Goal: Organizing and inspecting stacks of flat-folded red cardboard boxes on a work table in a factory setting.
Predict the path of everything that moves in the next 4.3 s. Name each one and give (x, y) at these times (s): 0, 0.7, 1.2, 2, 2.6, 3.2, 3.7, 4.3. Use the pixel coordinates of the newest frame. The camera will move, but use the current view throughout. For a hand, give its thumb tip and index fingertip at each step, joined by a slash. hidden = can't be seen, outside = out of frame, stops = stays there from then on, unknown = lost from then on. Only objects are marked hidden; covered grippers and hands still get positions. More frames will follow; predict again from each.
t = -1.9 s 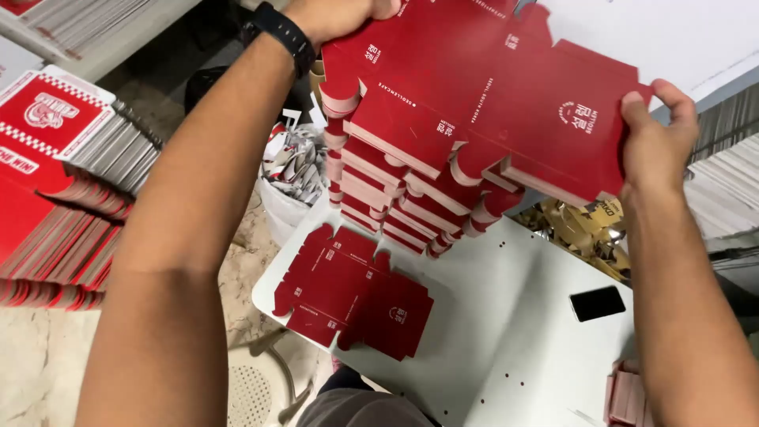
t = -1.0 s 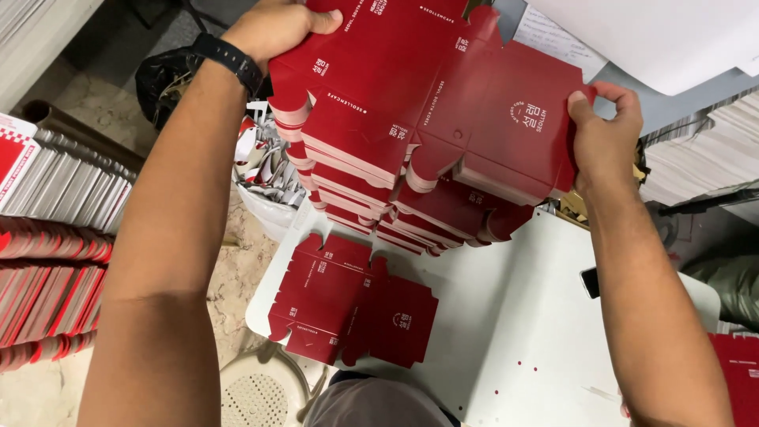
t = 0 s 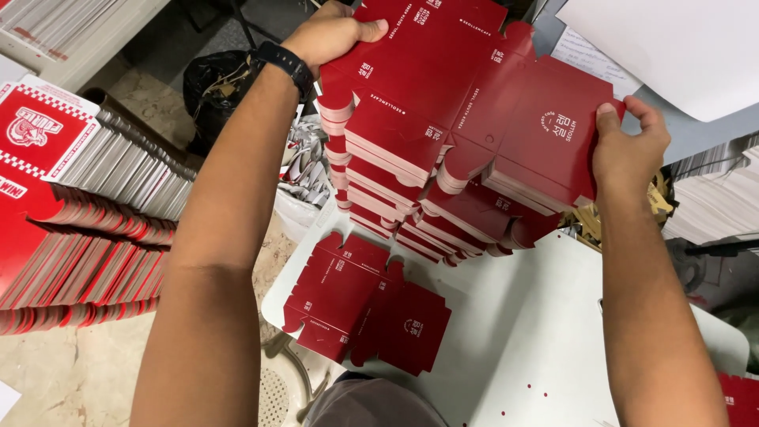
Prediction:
bundle of flat red box blanks: (465, 104) (463, 108) (463, 109) (464, 145) stops
thin bundle of flat red box blanks: (366, 306) (366, 306) (366, 306) (366, 306) (376, 307) (380, 341) (454, 384) (516, 421)
left hand: (387, 29)/(380, 31) (333, 133)/(320, 111) (338, 123)/(318, 120) (306, 231)/(295, 226) (346, 265)/(319, 272) (332, 335)/(322, 346) outside (477, 347)/(454, 315)
right hand: (609, 105)/(624, 100) (609, 107)/(623, 104) (608, 108)/(621, 108) (466, 337)/(473, 334) (428, 337)/(444, 339) (473, 363)/(481, 358) outside outside

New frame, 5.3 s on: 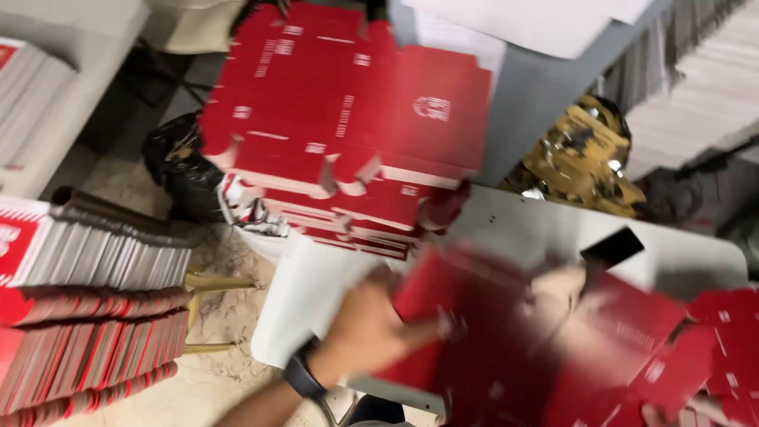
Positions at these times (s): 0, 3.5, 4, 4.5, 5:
thin bundle of flat red box blanks: (551, 350) hidden hidden (429, 118) (404, 116)
left hand: (450, 326)/(423, 272) (345, 260)/(322, 233) (339, 253)/(312, 227) (345, 250)/(319, 226) (346, 237)/(315, 208)

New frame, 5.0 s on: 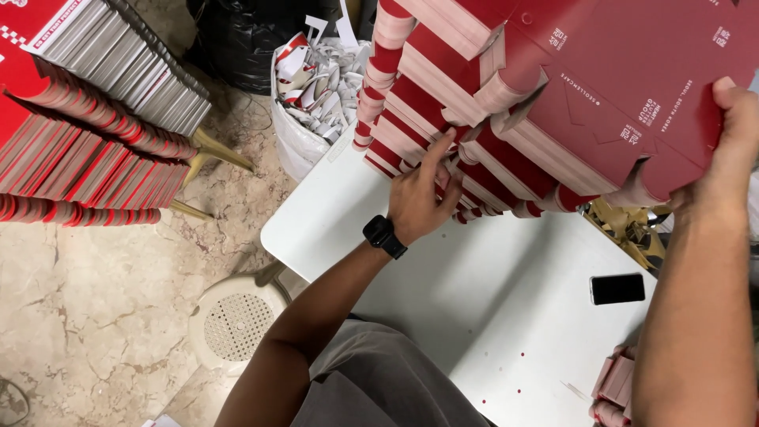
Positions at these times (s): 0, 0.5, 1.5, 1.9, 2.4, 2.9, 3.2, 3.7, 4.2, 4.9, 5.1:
thin bundle of flat red box blanks: (617, 83) (597, 65) hidden hidden hidden hidden hidden hidden hidden hidden hidden
thick bundle of flat red box blanks: hidden hidden outside outside outside outside outside (555, 379) (525, 385) (536, 363) (537, 350)
left hand: (450, 178)/(448, 135) (443, 168)/(449, 118) (452, 297)/(458, 267) (656, 376)/(642, 336) (720, 414)/(728, 384) outside/(660, 407) outside/(650, 419) (517, 357)/(520, 340) (503, 358)/(503, 308) (511, 334)/(507, 304) (518, 294)/(507, 292)
right hand: (722, 86)/(699, 72) (722, 88)/(697, 82) outside outside outside outside outside outside (571, 425)/(618, 420) (577, 423)/(606, 412) outside/(611, 412)

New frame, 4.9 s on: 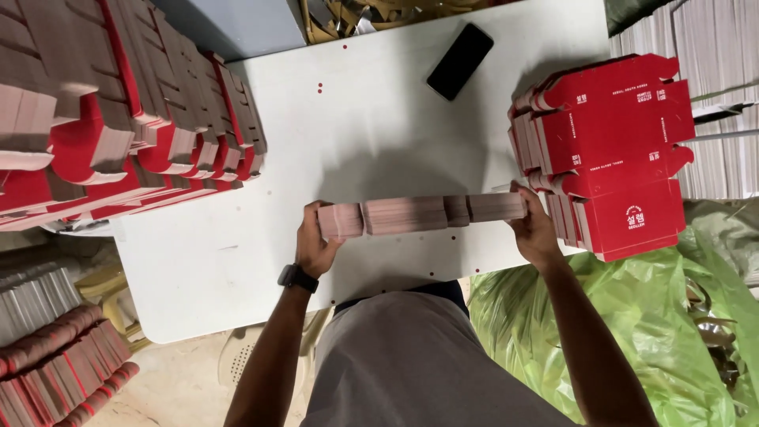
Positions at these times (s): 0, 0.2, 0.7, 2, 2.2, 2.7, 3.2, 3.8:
thick bundle of flat red box blanks: (421, 213) (415, 201) (395, 232) (444, 240) (458, 254) (411, 331) (370, 321) (411, 422)
left hand: (344, 231)/(327, 206) (324, 189)/(325, 192) (302, 204)/(300, 220) (415, 208)/(391, 210) (422, 230)/(418, 231) (251, 266)/(288, 255) (225, 311)/(262, 292) outside/(383, 415)
right hand: (508, 220)/(519, 190) (513, 219)/(521, 187) (495, 203)/(489, 188) (507, 250)/(521, 249) (551, 241)/(547, 233) (565, 336)/(530, 283) (447, 246)/(453, 276) (406, 387)/(471, 398)

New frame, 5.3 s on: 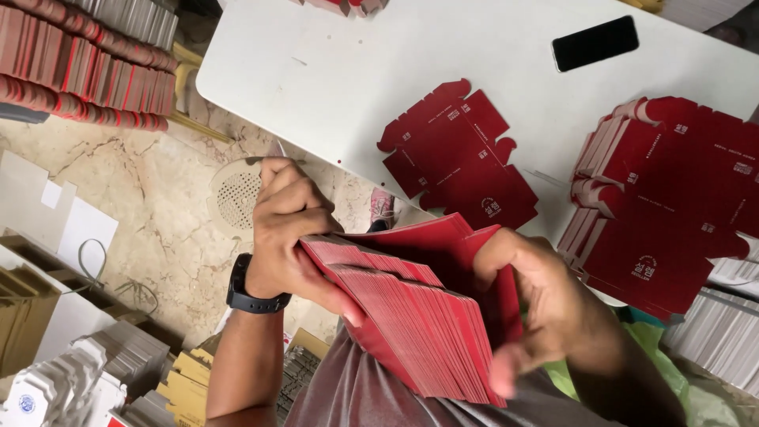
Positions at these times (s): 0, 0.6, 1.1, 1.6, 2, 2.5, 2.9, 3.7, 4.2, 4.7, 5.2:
thick bundle of flat red box blanks: (409, 302) (433, 329) (332, 359) (216, 421) outside outside outside outside outside outside outside
left hand: (350, 340)/(334, 239) (400, 347)/(356, 269) (288, 401)/(262, 301) outside/(147, 376) outside/(132, 420) outside outside/(153, 421) outside/(192, 368) outside/(181, 383) outside/(184, 386) outside/(185, 400)
right hand: (510, 377)/(488, 288) (524, 325)/(518, 282) (401, 405)/(399, 326) outside/(286, 388) outside outside outside outside/(255, 424) outside outside outside

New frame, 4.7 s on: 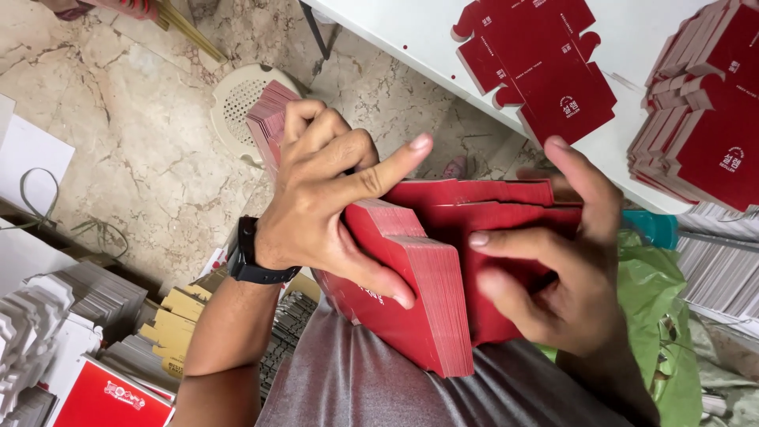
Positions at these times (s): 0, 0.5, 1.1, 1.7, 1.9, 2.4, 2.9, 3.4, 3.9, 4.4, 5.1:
thick bundle of flat red box blanks: (421, 261) (416, 274) (429, 276) (430, 276) (427, 277) (435, 275) (418, 262) (418, 254) (411, 253) (401, 252) (416, 242)
left hand: (408, 318)/(420, 142) (406, 335)/(422, 160) (401, 344)/(425, 169) (426, 333)/(445, 160) (429, 336)/(447, 163) (426, 329)/(445, 154) (420, 322)/(444, 144) (408, 319)/(428, 146) (417, 318)/(442, 138) (381, 289)/(433, 160) (374, 280)/(433, 164)
right hand: (487, 295)/(484, 245) (463, 331)/(487, 257) (463, 329)/(487, 261) (461, 338)/(492, 266) (465, 331)/(493, 264) (479, 295)/(533, 255) (450, 317)/(479, 246) (443, 299)/(468, 242) (436, 328)/(469, 242) (418, 318)/(463, 241) (421, 319)/(463, 245)

